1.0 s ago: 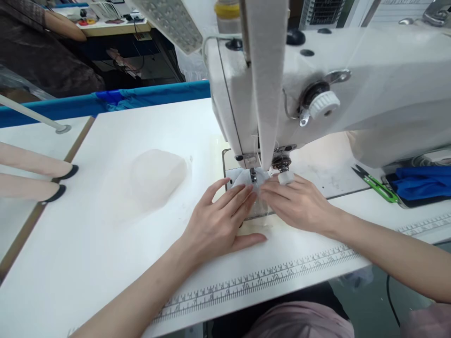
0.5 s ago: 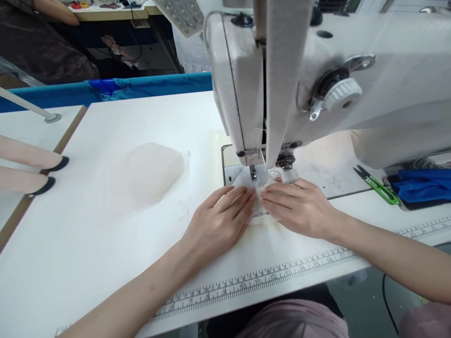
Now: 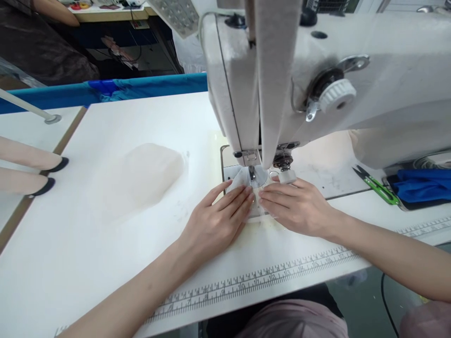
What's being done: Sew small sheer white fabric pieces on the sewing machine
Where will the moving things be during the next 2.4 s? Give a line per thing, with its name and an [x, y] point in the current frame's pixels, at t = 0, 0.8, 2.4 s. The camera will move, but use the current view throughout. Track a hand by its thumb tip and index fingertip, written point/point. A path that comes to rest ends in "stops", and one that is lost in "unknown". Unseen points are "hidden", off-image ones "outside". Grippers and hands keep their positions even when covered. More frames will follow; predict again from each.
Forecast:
small sheer white fabric piece: [252, 190] [252, 185] [253, 178]
left hand: [248, 212]/[257, 198] [247, 206]/[256, 194] [251, 194]/[254, 177]
right hand: [269, 202]/[262, 203] [268, 198]/[259, 197] [263, 190]/[260, 183]

